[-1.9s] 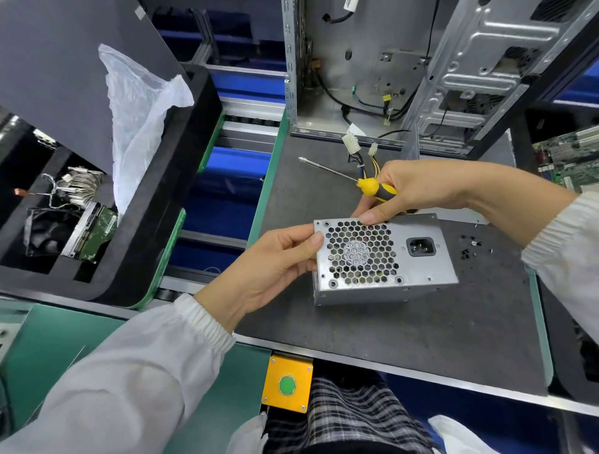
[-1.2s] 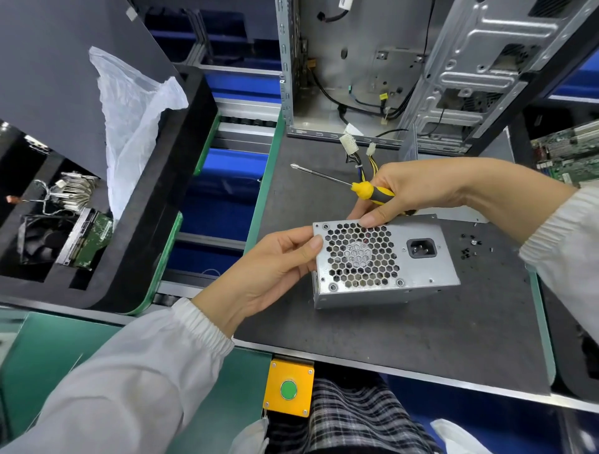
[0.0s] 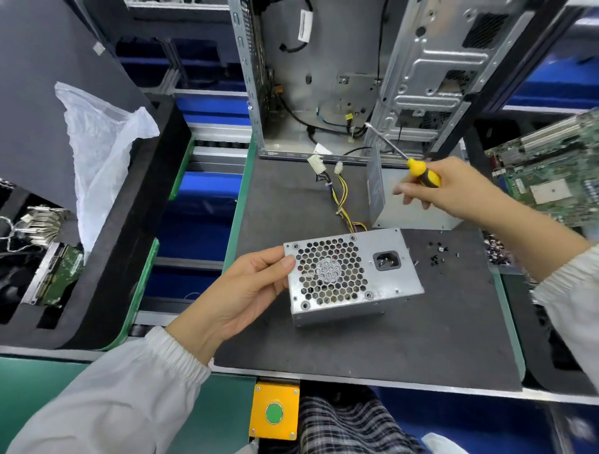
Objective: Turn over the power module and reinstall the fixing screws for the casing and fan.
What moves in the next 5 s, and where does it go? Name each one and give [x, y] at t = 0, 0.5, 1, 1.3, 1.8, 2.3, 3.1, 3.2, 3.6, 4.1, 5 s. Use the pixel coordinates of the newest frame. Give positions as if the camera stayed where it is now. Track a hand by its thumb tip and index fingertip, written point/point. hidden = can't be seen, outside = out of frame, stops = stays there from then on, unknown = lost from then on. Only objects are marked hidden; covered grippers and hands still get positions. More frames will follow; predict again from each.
silver power supply unit: [351, 275] [348, 277] [348, 277] [346, 280] [349, 257] [349, 260] [350, 265] [350, 266] [350, 256] [351, 261] [351, 268]
yellow and black screwdriver: [416, 168] [432, 246] [424, 250] [389, 251] [318, 320] [322, 328] [324, 344] [324, 344] [321, 312] [328, 320] [324, 330]
right hand: [398, 187]/[398, 195] [415, 256]/[415, 251] [412, 256]/[428, 265] [358, 249]/[358, 253] [302, 293]/[309, 291] [300, 299]/[308, 295] [308, 305]/[305, 300] [311, 306]/[304, 300] [324, 298]/[298, 290] [321, 302]/[306, 286] [311, 304]/[306, 293]

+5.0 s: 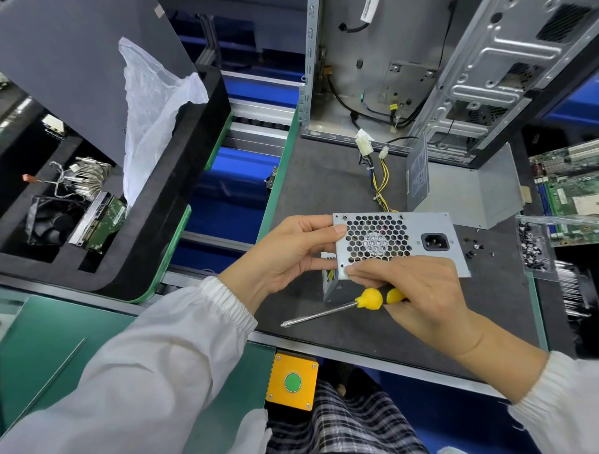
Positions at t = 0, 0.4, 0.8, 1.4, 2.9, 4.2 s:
silver power supply unit: [399, 245] [399, 246] [398, 243] [398, 237] [395, 257] [394, 266]
yellow and black screwdriver: [370, 300] [364, 302] [377, 293] [385, 279] hidden [394, 246]
right hand: [358, 273]/[354, 261] [362, 274]/[353, 263] [360, 279]/[357, 245] [371, 276]/[360, 246] unknown

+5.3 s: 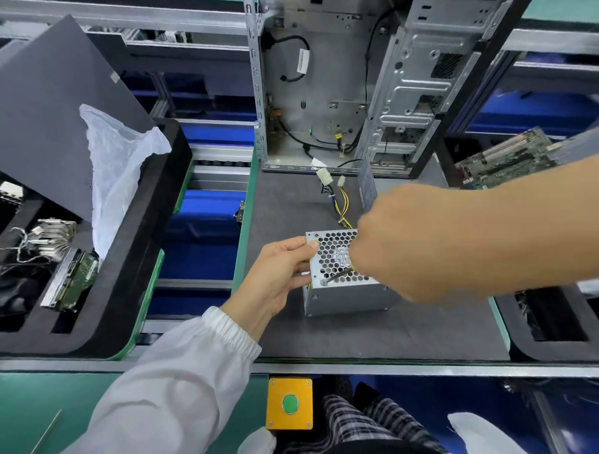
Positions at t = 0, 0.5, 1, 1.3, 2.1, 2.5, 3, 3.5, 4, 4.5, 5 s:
silver power supply unit: [350, 279] [360, 271] [361, 273] [348, 272] [366, 269] [363, 266] [363, 269] [363, 269] [362, 267] [362, 269] [359, 273]
yellow and black screwdriver: [349, 270] [342, 244] [366, 253] [341, 277] [431, 218] [413, 245] [425, 234] [390, 205] [384, 224] [378, 254] [395, 239]
small silver screw: hidden hidden hidden hidden hidden hidden hidden [374, 223] [366, 232] hidden hidden
left hand: [316, 249]/[328, 243] [317, 245]/[327, 246] [317, 246]/[327, 245] [316, 246]/[327, 243] [335, 286]/[331, 246] [335, 281]/[325, 238] [349, 242]/[354, 249] [343, 245]/[349, 246] [343, 244]/[350, 242] [340, 245]/[349, 246] [338, 250]/[341, 255]
right hand: [363, 230]/[402, 253] [389, 180]/[394, 192] [373, 273]/[401, 255] [414, 264]/[426, 287] [423, 232]/[438, 245] [400, 257]/[408, 251] [410, 246]/[415, 249] [374, 222]/[375, 222] [367, 231]/[366, 220] [385, 240]/[369, 229] [387, 246]/[368, 211]

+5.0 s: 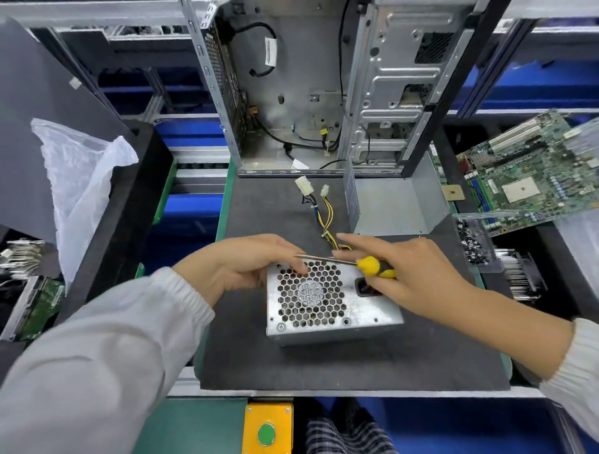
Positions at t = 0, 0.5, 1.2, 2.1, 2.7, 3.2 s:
yellow and black screwdriver: [368, 266] [364, 272] [421, 243] [391, 222] [357, 214] [355, 214]
left hand: [306, 276]/[313, 278] [340, 261]/[330, 280] [345, 259]/[336, 273] [341, 260]/[334, 276] [341, 260]/[335, 273] [342, 257]/[335, 267]
right hand: [359, 273]/[335, 233] [362, 287]/[340, 246] [417, 240]/[430, 239] [366, 222]/[401, 216] [347, 207]/[348, 186] [342, 204]/[350, 186]

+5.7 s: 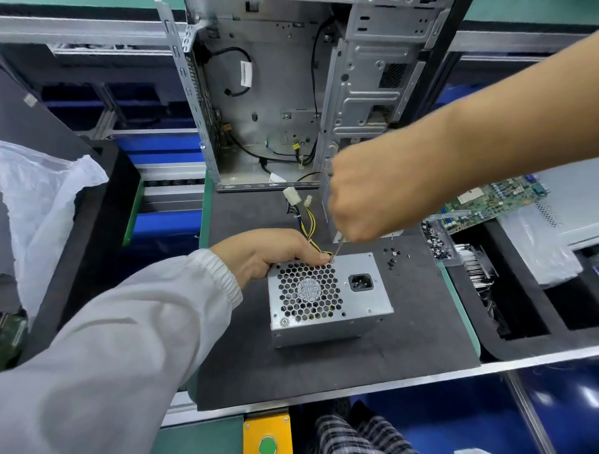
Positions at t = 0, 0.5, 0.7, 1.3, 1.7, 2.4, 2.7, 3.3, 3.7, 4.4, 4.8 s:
silver power supply unit: [328, 297] [330, 300] [328, 300] [329, 300] [328, 299] [328, 300] [326, 299] [326, 299] [327, 299] [326, 302] [337, 306]
yellow and black screwdriver: hidden [340, 247] [348, 244] [370, 234] [382, 247] [403, 292] [361, 333] [358, 332] [369, 353] [384, 285] [426, 292]
left hand: [327, 263]/[330, 275] [329, 264]/[327, 277] [329, 264]/[328, 276] [329, 266]/[329, 279] [345, 264]/[339, 277] [296, 259]/[307, 280] [292, 257]/[306, 278] [293, 257]/[307, 277] [293, 258]/[305, 277] [294, 258]/[307, 277] [333, 282]/[329, 271]

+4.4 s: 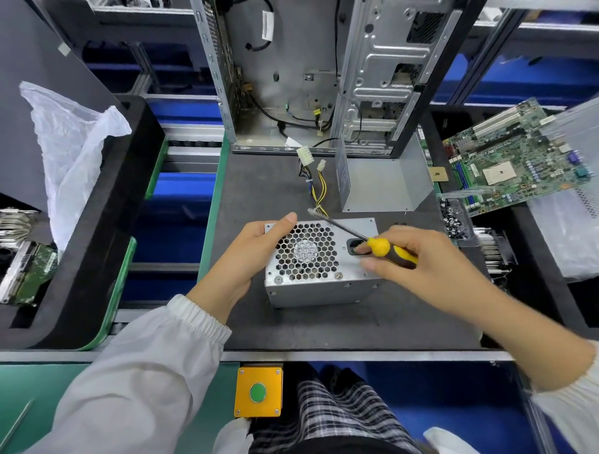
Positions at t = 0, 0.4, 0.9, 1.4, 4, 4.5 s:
silver power supply unit: [323, 262] [329, 262] [339, 262] [343, 261] [330, 279] [321, 282]
yellow and black screwdriver: [379, 246] [416, 251] [411, 253] [377, 215] hidden hidden
left hand: [295, 216]/[307, 236] [327, 238]/[324, 227] [346, 275]/[346, 269] [342, 275]/[340, 272] [353, 268]/[353, 266] [354, 272]/[355, 262]
right hand: [362, 260]/[357, 254] [424, 271]/[420, 257] [420, 275]/[419, 258] [346, 230]/[346, 184] unknown

